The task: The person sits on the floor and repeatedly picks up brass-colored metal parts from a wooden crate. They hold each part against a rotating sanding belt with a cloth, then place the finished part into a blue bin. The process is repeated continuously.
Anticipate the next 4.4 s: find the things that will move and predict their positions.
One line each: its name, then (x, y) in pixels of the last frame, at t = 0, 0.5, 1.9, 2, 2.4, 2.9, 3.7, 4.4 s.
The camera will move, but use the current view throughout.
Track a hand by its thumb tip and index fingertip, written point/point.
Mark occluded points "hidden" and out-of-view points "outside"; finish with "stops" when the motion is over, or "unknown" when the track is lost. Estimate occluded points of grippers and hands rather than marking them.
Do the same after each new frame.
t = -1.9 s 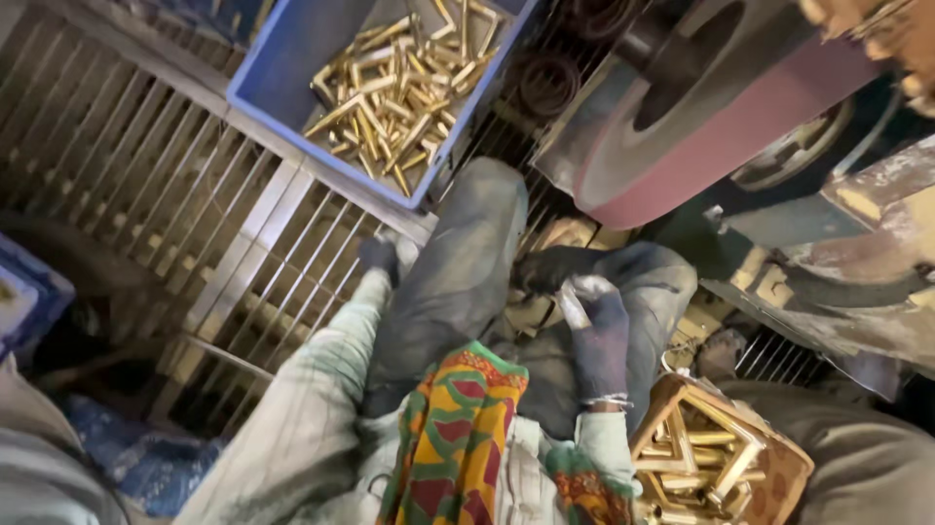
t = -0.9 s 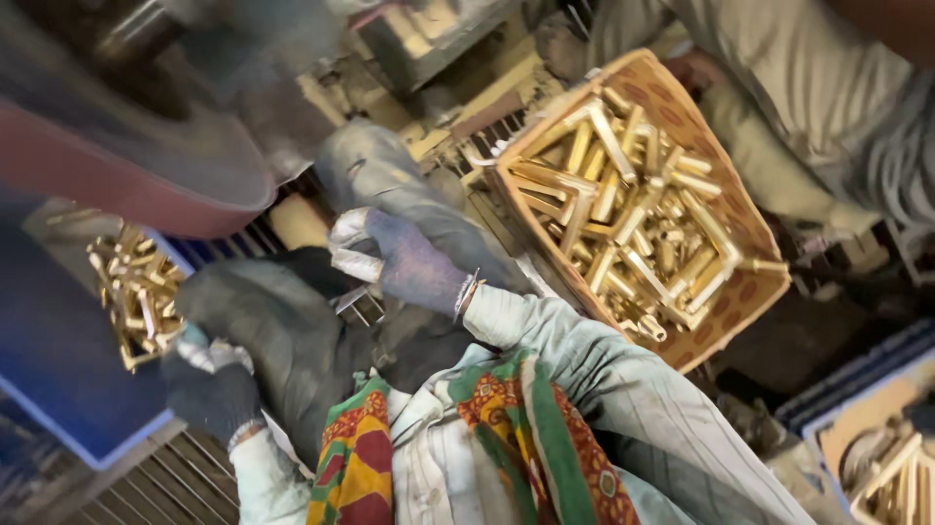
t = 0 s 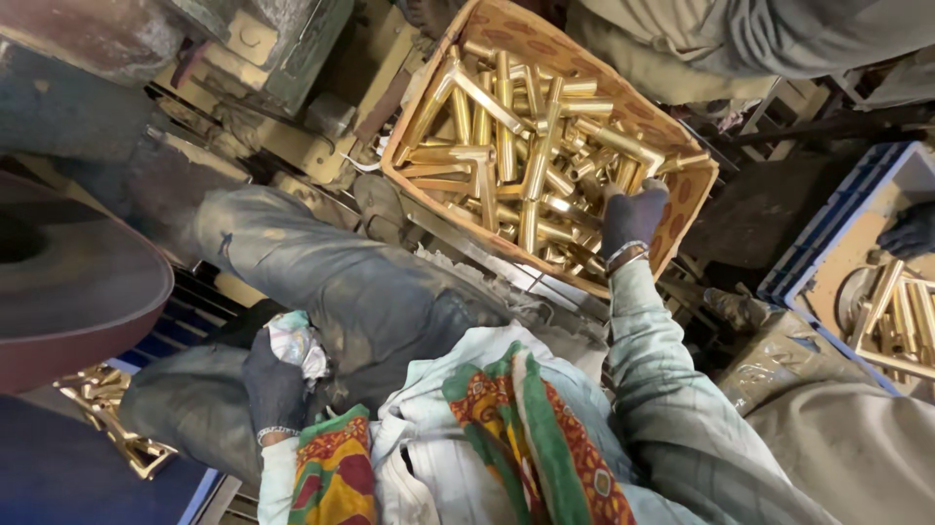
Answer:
crumpled white and teal cloth: (297, 344) (293, 336) (281, 326) (270, 331) (273, 362) (201, 424) (153, 406) (218, 316)
L-shaped brass handle: (640, 159) (639, 139) (519, 169) (473, 175) (276, 341) (167, 453) (156, 458) (218, 380)
left hand: (293, 339)/(280, 319) (292, 328)/(282, 311) (273, 314)/(268, 299) (265, 325)/(259, 308) (243, 365)/(249, 336) (189, 409)/(191, 390) (153, 394)/(130, 386) (200, 300)/(196, 282)
right hand: (617, 180)/(652, 175) (616, 153)/(651, 129) (519, 206)/(544, 184) (479, 211)/(503, 177) (295, 238)/(283, 243) (261, 401)/(205, 372) (235, 408)/(215, 398) (245, 365)/(230, 360)

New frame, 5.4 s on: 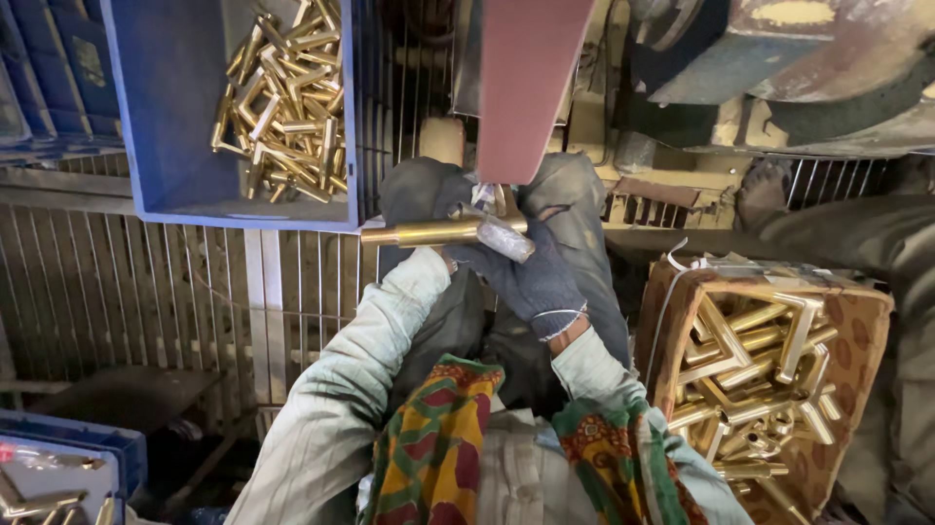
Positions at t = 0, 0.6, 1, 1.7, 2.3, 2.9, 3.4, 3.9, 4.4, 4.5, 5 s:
crumpled white and teal cloth: (484, 197) hidden hidden (454, 171) (477, 283) (460, 296) (473, 236) (481, 217) (463, 219) (457, 220) (432, 216)
L-shaped brass handle: (460, 229) (428, 185) (408, 165) (441, 190) (512, 348) (524, 296) (537, 206) (549, 183) (536, 177) (531, 177) (515, 181)
left hand: (510, 203)/(518, 194) (502, 176)/(511, 168) (494, 161)/(503, 153) (509, 170)/(520, 157) (480, 262)/(488, 233) (466, 290)/(468, 236) (486, 204)/(494, 195) (476, 198)/(484, 188) (460, 198)/(466, 185) (453, 196)/(458, 184) (432, 201)/(437, 188)
right hand: (493, 224)/(476, 207) (441, 197)/(468, 172) (435, 169)/(436, 162) (458, 192)/(444, 170) (504, 396)/(511, 333) (537, 340)/(534, 311) (547, 231)/(545, 212) (553, 198)/(548, 191) (530, 191)/(535, 176) (522, 190)/(529, 174) (494, 188)/(506, 175)

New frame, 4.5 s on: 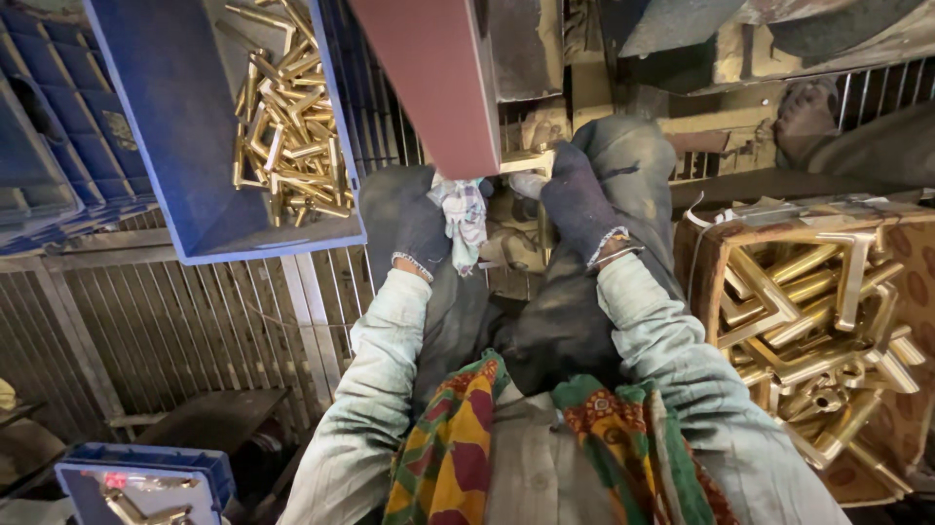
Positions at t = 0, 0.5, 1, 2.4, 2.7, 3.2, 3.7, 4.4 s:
crumpled white and teal cloth: (463, 219) (437, 221) (423, 264) (459, 251) (456, 243) (451, 232) (450, 220) (454, 294)
L-shaped brass handle: (526, 163) (509, 171) (482, 212) (486, 194) (483, 191) (481, 185) (497, 181) (506, 269)
left hand: (454, 196)/(458, 183) (434, 206)/(437, 192) (422, 213)/(436, 198) (431, 211)/(429, 201) (423, 198)/(425, 191) (420, 174)/(438, 177) (446, 161)/(447, 162) (432, 238)/(447, 248)
right hand: (514, 181)/(520, 163) (485, 185)/(496, 168) (494, 234)/(509, 207) (487, 198)/(486, 190) (485, 198)/(484, 191) (481, 201)/(482, 197) (479, 198)/(484, 188) (519, 310)/(540, 281)

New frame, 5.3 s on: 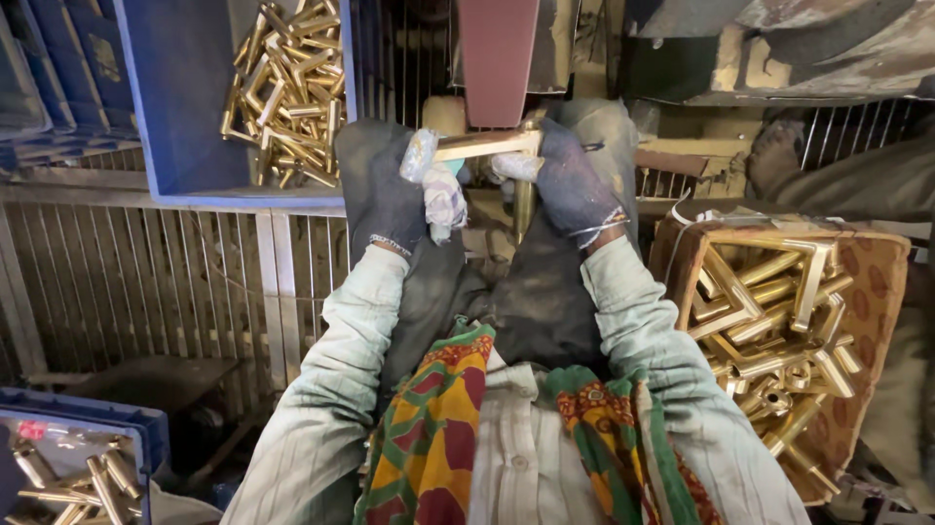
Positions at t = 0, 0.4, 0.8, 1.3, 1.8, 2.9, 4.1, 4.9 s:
crumpled white and teal cloth: (443, 197) (444, 188) (443, 177) (443, 249) (441, 191) (480, 216) (491, 188) (484, 187)
L-shaped brass handle: (494, 146) (490, 137) (503, 138) (501, 212) (488, 142) (537, 172) (551, 136) (549, 135)
left hand: (428, 142)/(440, 149) (430, 117)/(441, 154) (446, 121)/(456, 133) (430, 196)/(433, 171) (439, 149)/(442, 134) (481, 188)/(480, 151) (487, 148)/(489, 144) (483, 143)/(488, 140)
right hand: (498, 161)/(500, 149) (495, 146)/(493, 141) (496, 151)/(490, 149) (518, 231)/(538, 201) (498, 160)/(500, 144) (543, 187)/(565, 163) (547, 143)/(547, 137) (545, 146)/(547, 135)

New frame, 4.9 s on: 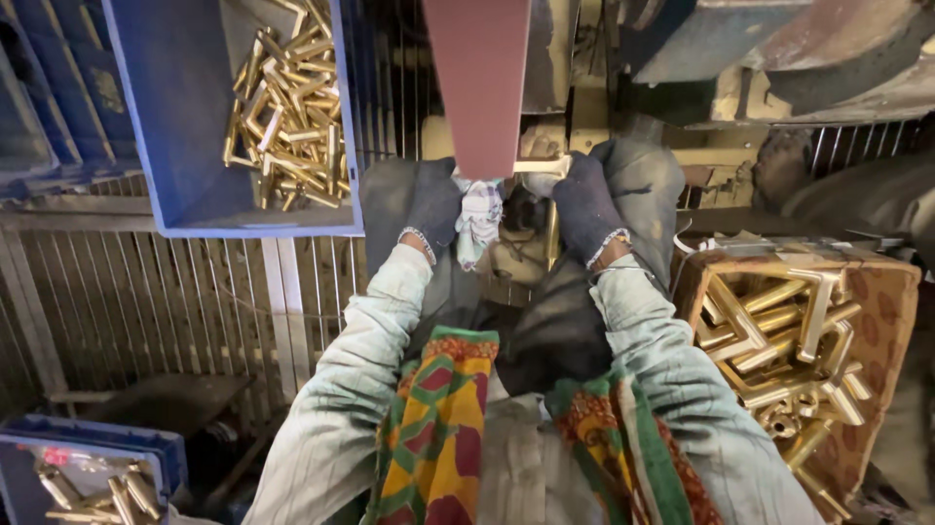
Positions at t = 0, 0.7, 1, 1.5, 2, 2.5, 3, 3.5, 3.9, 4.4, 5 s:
crumpled white and teal cloth: (478, 217) (468, 231) (466, 225) (464, 226) (457, 225) (450, 229) (447, 231) (442, 290) (450, 318) (266, 231) (372, 281)
L-shaped brass handle: (541, 166) (516, 188) (534, 171) (535, 174) (533, 176) (520, 201) (518, 206) (493, 248) (505, 285) (218, 152) hidden
left hand: (475, 174)/(479, 170) (457, 197)/(459, 176) (457, 173)/(456, 161) (452, 178)/(449, 164) (448, 182)/(448, 177) (435, 185)/(439, 171) (436, 207)/(439, 179) (443, 266)/(453, 232) (442, 278)/(456, 260) (168, 211)/(211, 196) (381, 281)/(357, 260)
right hand: (535, 180)/(538, 168) (534, 198)/(540, 179) (531, 178)/(535, 156) (513, 176)/(517, 164) (500, 177)/(505, 174) (493, 178)/(494, 174) (494, 189)/(499, 178) (510, 254)/(525, 226) (512, 289)/(526, 259) (542, 253)/(555, 228) (611, 231)/(676, 202)

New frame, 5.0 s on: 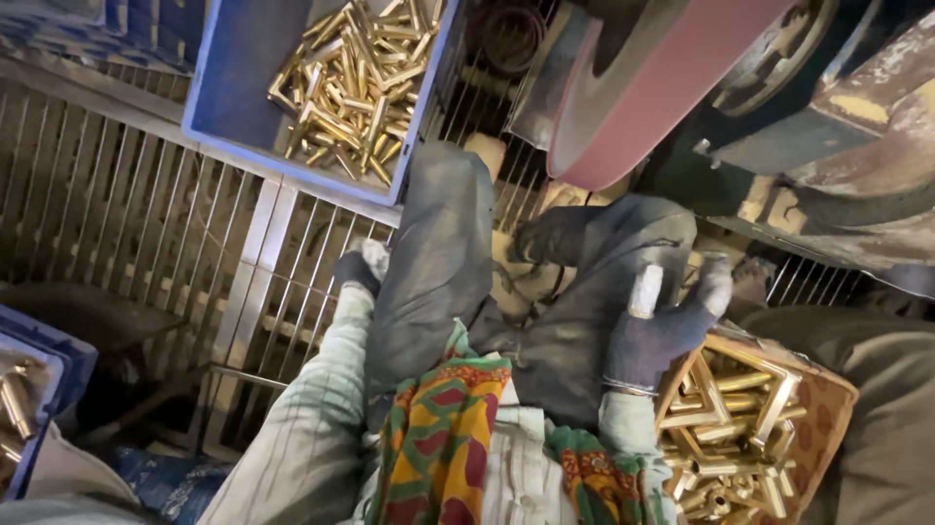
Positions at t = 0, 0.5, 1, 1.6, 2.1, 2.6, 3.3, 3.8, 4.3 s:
crumpled white and teal cloth: (374, 257) (407, 179) (395, 170) (400, 185) (397, 173) (484, 260) (490, 263) (510, 269) (516, 307)
L-shaped brass handle: hidden hidden hidden hidden outside outside outside (781, 522) (577, 358)
left hand: (383, 260)/(366, 232) (408, 161)/(387, 144) (399, 149)/(376, 126) (411, 183)/(393, 154) (420, 166)/(411, 142) (491, 264)/(498, 233) (498, 266)/(507, 236) (516, 263)/(530, 249) (540, 305)/(546, 282)
right hand: (649, 269)/(710, 263) (643, 255)/(693, 249) (644, 249)/(693, 246) (641, 255)/(678, 254) (673, 358)/(693, 355) (710, 524)/outside (683, 523)/outside (756, 494)/(748, 479) (563, 356)/(576, 312)

